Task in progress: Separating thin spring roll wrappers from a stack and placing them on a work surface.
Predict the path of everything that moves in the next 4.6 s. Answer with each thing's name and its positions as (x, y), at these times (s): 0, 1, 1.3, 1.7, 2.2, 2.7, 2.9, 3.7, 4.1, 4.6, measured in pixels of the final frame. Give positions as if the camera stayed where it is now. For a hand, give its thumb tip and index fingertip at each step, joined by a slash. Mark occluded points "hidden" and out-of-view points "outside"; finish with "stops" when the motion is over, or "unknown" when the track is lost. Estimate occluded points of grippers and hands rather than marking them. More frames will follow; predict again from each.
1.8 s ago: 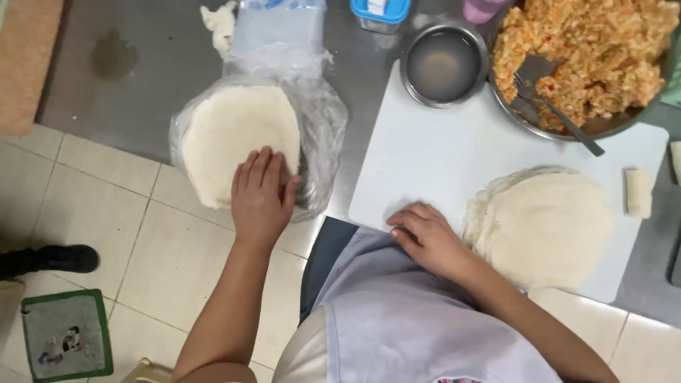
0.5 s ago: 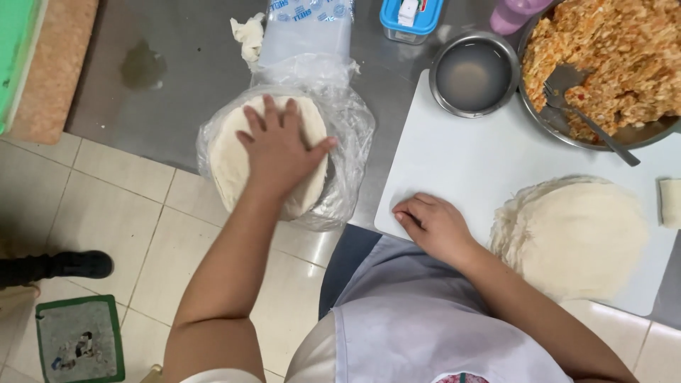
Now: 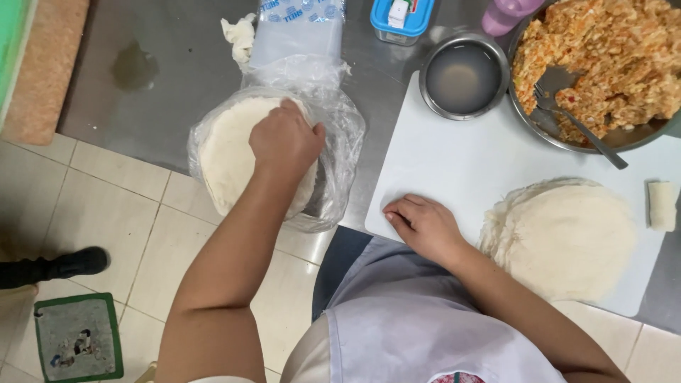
small batch of round wrappers: (247, 155) (247, 155) (247, 155) (247, 155) (264, 138) (268, 126) (253, 126) (132, 104) (23, 156) (385, 233)
left hand: (317, 127)/(289, 120) (304, 208)/(275, 165) (301, 209)/(281, 177) (293, 199)/(292, 183) (269, 175)/(270, 173) (240, 149)/(249, 153) (208, 124)/(217, 129) (89, 150)/(105, 115) outside (359, 132)/(378, 175)
right hand: (388, 214)/(387, 214) (391, 215)/(388, 214) (394, 216)/(391, 212) (392, 212)/(389, 209) (305, 218)/(293, 208) (296, 213)/(287, 189) (296, 214)/(287, 187) (294, 217)/(284, 181) (286, 221)/(278, 181) (387, 260)/(376, 238)

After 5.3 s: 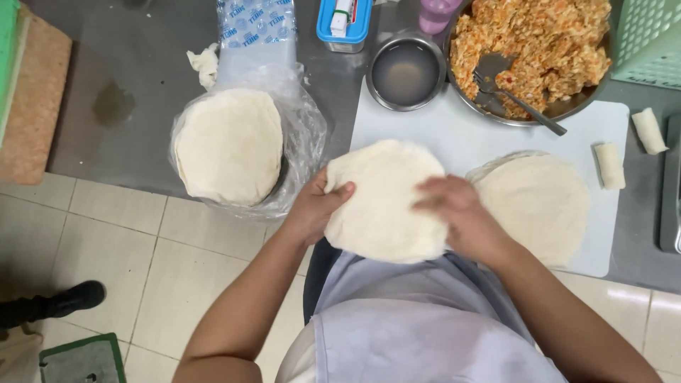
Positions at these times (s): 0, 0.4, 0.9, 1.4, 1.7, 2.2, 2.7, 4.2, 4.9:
small batch of round wrappers: (386, 200) (374, 213) (390, 168) (393, 170) (394, 172) (394, 175) (391, 178) (378, 205) (385, 212)
single thin wrapper: hidden hidden hidden hidden hidden hidden (383, 196) (387, 197) (401, 204)
left hand: (354, 184)/(348, 165) (372, 168)/(360, 137) (363, 183)/(348, 166) (364, 212)/(344, 176) (372, 217)/(351, 176) (383, 224)/(353, 181) (368, 219)/(352, 180) (356, 189)/(358, 171) (371, 195)/(374, 164)
right hand: (431, 215)/(409, 207) (371, 223)/(365, 201) (399, 206)/(395, 199) (388, 207)/(381, 199) (383, 221)/(387, 195) (388, 212)/(395, 206) (397, 192)/(396, 189) (381, 179)/(385, 174) (404, 164)/(411, 164)

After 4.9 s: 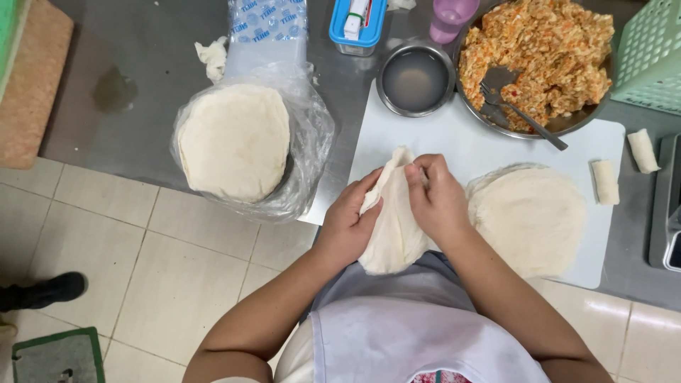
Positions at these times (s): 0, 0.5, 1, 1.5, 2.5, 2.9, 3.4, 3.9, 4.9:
small batch of round wrappers: (390, 215) (386, 210) (383, 211) (378, 209) (386, 214) (385, 216) (382, 214) (386, 216) (379, 188)
single thin wrapper: (404, 207) (395, 208) (391, 209) (385, 208) (393, 217) (393, 217) (392, 213) (395, 213) (456, 175)
left hand: (378, 198)/(381, 167) (380, 190)/(377, 171) (380, 193)/(373, 180) (353, 172)/(358, 188) (386, 201)/(370, 188) (381, 195)/(375, 182) (379, 192)/(375, 175) (378, 196)/(374, 172) (343, 177)/(329, 156)
right hand: (410, 168)/(417, 168) (390, 193)/(399, 191) (385, 193)/(378, 175) (382, 191)/(383, 178) (382, 184)/(386, 185) (381, 185)/(383, 182) (381, 183)/(395, 169) (389, 180)/(393, 171) (487, 145)/(502, 149)

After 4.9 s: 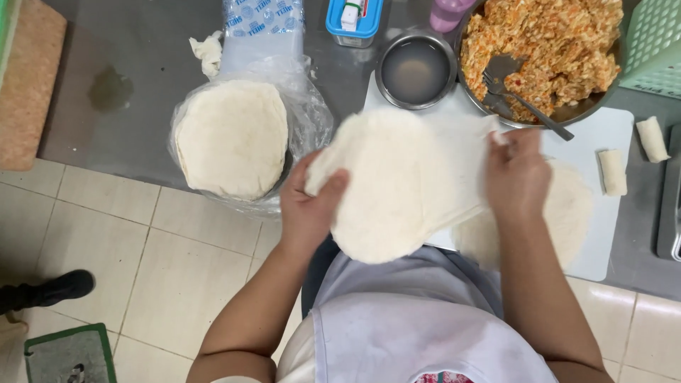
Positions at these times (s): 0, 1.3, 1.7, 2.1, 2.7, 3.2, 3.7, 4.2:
small batch of round wrappers: (381, 185) (394, 181) (405, 176) (406, 174) (408, 175) (410, 176) (401, 189) (397, 200)
single thin wrapper: (460, 170) (528, 215) stops
left hand: (345, 174)/(330, 153) (355, 207)/(340, 189) (372, 219)/(361, 178) (382, 215)/(363, 178) (384, 214)/(364, 182) (374, 215)/(365, 182) (372, 202)/(370, 179) (372, 191)/(367, 176)
right hand: (492, 139)/(507, 143) (408, 214)/(399, 208) (384, 215)/(382, 199) (388, 208)/(395, 197) (398, 204)/(404, 194) (396, 205)/(396, 192) (418, 197)/(413, 174) (406, 196)/(401, 179)

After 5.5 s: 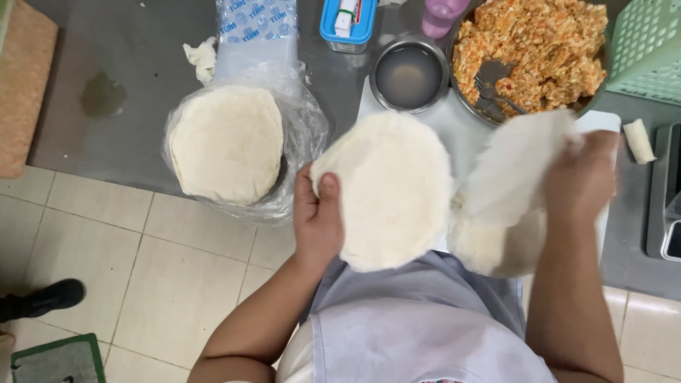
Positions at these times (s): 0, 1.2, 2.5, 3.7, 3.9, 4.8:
small batch of round wrappers: (388, 189) (404, 179) (404, 180) (390, 202) (388, 206) (371, 193)
single thin wrapper: (516, 170) (520, 218) (520, 218) (520, 218) (520, 218) hidden
single thin wrapper: hidden hidden (382, 204) (393, 197) (393, 202) (560, 190)
left hand: (328, 180)/(326, 165) (379, 219)/(370, 188) (381, 217)/(365, 182) (361, 201)/(357, 174) (368, 192)/(358, 173) (363, 178)/(353, 161)
right hand: (578, 144)/(587, 145) (390, 212)/(388, 190) (397, 203)/(400, 194) (402, 185)/(404, 181) (393, 198)/(394, 192) (599, 165)/(606, 164)

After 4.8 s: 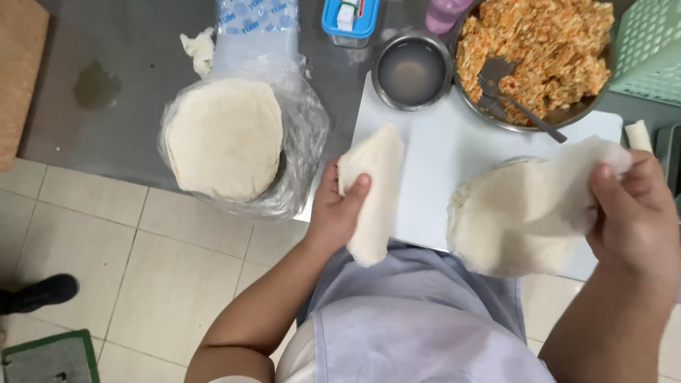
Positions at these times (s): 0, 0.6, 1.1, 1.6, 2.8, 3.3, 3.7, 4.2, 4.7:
small batch of round wrappers: (373, 193) (405, 191) (409, 191) (412, 203) (408, 204) (416, 214) (417, 211) (393, 189) (394, 188)
single thin wrapper: (564, 191) (506, 222) (527, 218) (527, 218) (527, 218) (527, 218) hidden hidden hidden
single thin wrapper: hidden hidden hidden (413, 201) (419, 201) (439, 196) (530, 194) (551, 248) (524, 220)
left hand: (365, 177)/(355, 159) (358, 177)/(362, 180) (388, 183)/(385, 178) (394, 199)/(395, 173) (400, 205)/(397, 165) (398, 211)/(397, 170) (383, 209)/(380, 178) (356, 183)/(351, 166) (363, 225)/(349, 199)
right hand: (604, 167)/(610, 167) (539, 182)/(553, 176) (413, 192)/(408, 191) (407, 188)/(413, 181) (421, 167)/(433, 168) (446, 147)/(458, 148) (605, 145)/(606, 140) (642, 191)/(631, 189) (463, 197)/(461, 192)

